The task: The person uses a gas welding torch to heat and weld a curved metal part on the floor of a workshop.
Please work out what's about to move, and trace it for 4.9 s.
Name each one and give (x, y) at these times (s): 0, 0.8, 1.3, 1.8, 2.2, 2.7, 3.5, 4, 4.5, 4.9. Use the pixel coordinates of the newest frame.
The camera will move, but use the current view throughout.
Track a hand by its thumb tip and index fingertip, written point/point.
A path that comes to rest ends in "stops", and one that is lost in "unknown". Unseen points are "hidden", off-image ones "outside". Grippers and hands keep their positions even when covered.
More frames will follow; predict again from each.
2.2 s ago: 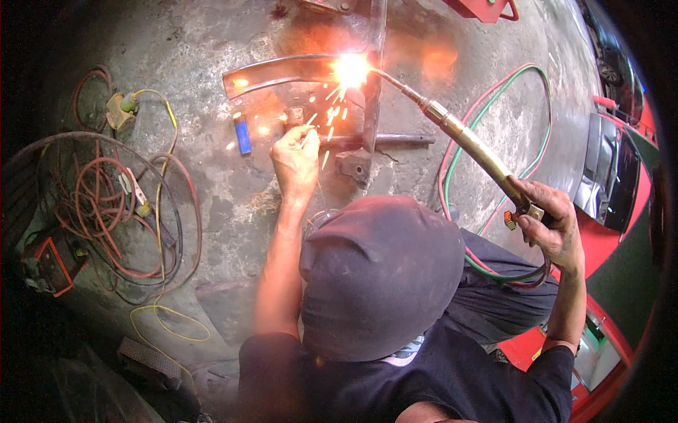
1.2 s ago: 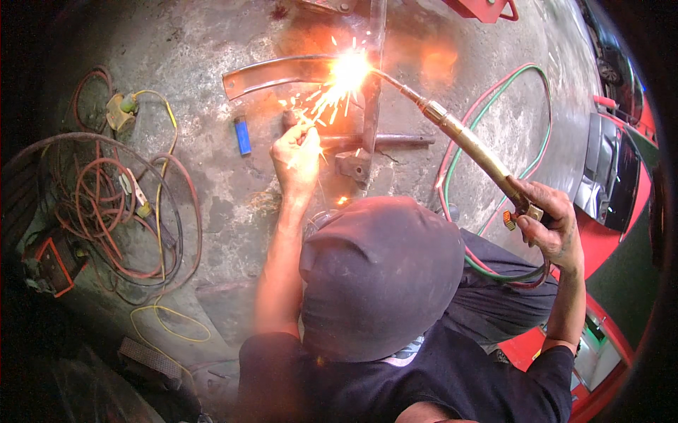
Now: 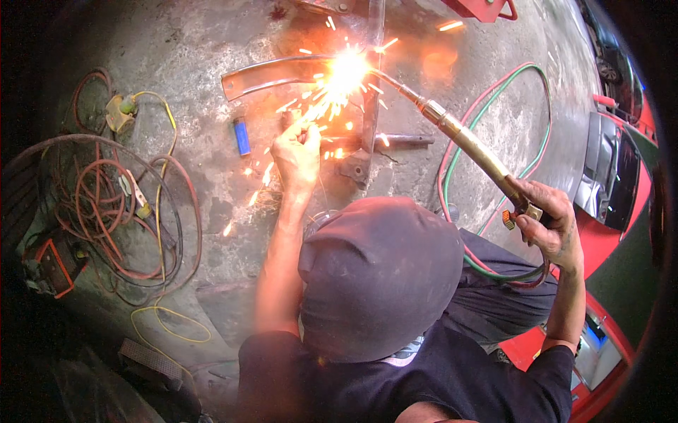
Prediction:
brass gas welding torch: (469, 142) (469, 141) (469, 143) (470, 145) (480, 140) (493, 130) (468, 145) stops
thin coiled filler wire: (315, 125) (315, 125) (317, 126) (314, 134) (314, 150) (315, 169) (308, 158) stops
left hand: (312, 128)/(314, 125) (313, 126)/(315, 129) (316, 128)/(317, 133) (308, 132)/(309, 141) (311, 153)/(290, 134) (322, 176)/(323, 175) (312, 169)/(308, 175) stops
right hand: (519, 222)/(510, 179) (517, 223)/(509, 179) (520, 225)/(509, 181) (521, 226)/(510, 182) (528, 231)/(522, 182) (539, 236)/(537, 185) (515, 227)/(506, 183) stops

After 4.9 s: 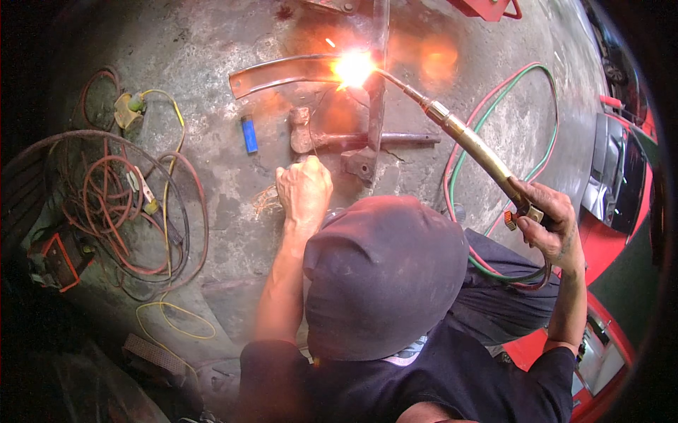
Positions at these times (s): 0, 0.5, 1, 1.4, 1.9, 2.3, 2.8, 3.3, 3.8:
brass gas welding torch: (472, 143) (472, 143) (471, 142) (472, 140) (473, 141) (494, 133) (494, 141) (486, 143) (487, 137)
thin coiled filler wire: (316, 154) (316, 155) (315, 153) (316, 153) (317, 151) (307, 158) (301, 153) (297, 136) (279, 144)
left hand: (319, 166)/(315, 172) (320, 167)/(315, 172) (319, 164)/(315, 171) (319, 165)/(315, 171) (321, 162)/(317, 169) (314, 167)/(312, 172) (309, 164)/(307, 161) (309, 149)/(307, 138) (301, 161)/(298, 149)
right hand: (521, 225)/(512, 181) (520, 225)/(512, 180) (519, 224)/(511, 180) (520, 222)/(511, 178) (521, 224)/(511, 179) (542, 232)/(532, 183) (541, 237)/(533, 185) (534, 229)/(525, 184) (537, 228)/(529, 183)

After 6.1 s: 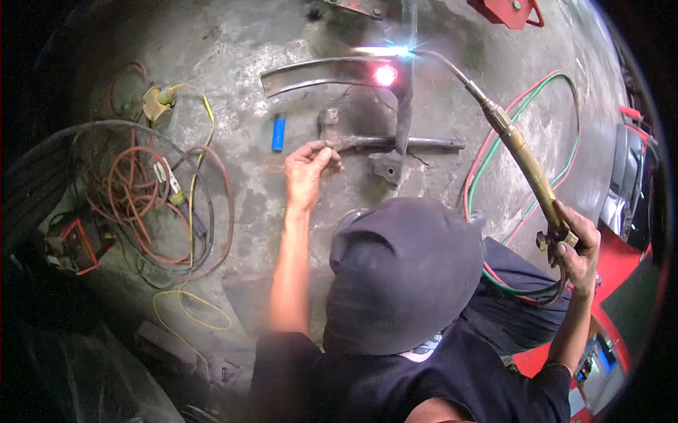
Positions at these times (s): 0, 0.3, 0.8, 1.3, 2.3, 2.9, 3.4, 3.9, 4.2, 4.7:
brass gas welding torch: (517, 146) (517, 143) (515, 143) (509, 147) (500, 155) stops
thin coiled filler wire: (326, 151) (282, 164) (285, 185) (256, 187) (308, 208) (316, 203) stops
left hand: (325, 146)/(330, 141) (286, 155)/(269, 151) (300, 178)/(297, 177) (275, 193)/(273, 196) (343, 212)/(339, 200) (348, 211)/(346, 199) stops
right hand: (558, 249)/(558, 201) (559, 249)/(558, 202) (558, 248)/(555, 201) (554, 249)/(549, 202) (539, 242)/(535, 200) (537, 241)/(532, 196) stops

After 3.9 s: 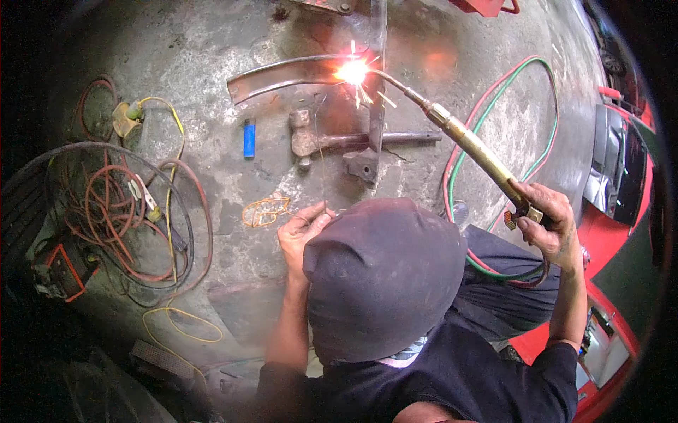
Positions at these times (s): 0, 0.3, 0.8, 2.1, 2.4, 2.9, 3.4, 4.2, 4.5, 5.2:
brass gas welding torch: (472, 144) (473, 144) (471, 144) (472, 144) (472, 143) (472, 143) (471, 144) (472, 144) (472, 144) (508, 124)
thin coiled filler wire: (291, 209) (292, 209) (291, 208) (292, 206) (291, 206) (291, 206) (292, 204) (292, 203) (292, 202) (260, 215)
left hand: (326, 215)/(321, 201) (326, 215)/(322, 201) (326, 215)/(322, 201) (327, 214)/(324, 200) (326, 214)/(323, 200) (326, 215)/(324, 201) (328, 213)/(325, 198) (327, 210)/(324, 196) (328, 210)/(326, 196) (294, 221)/(288, 210)
right hand: (520, 227)/(512, 183) (520, 226)/(512, 183) (520, 227)/(511, 182) (520, 224)/(511, 182) (520, 224)/(511, 182) (520, 224)/(510, 182) (519, 223)/(509, 181) (519, 224)/(510, 183) (519, 224)/(510, 181) (551, 220)/(541, 169)

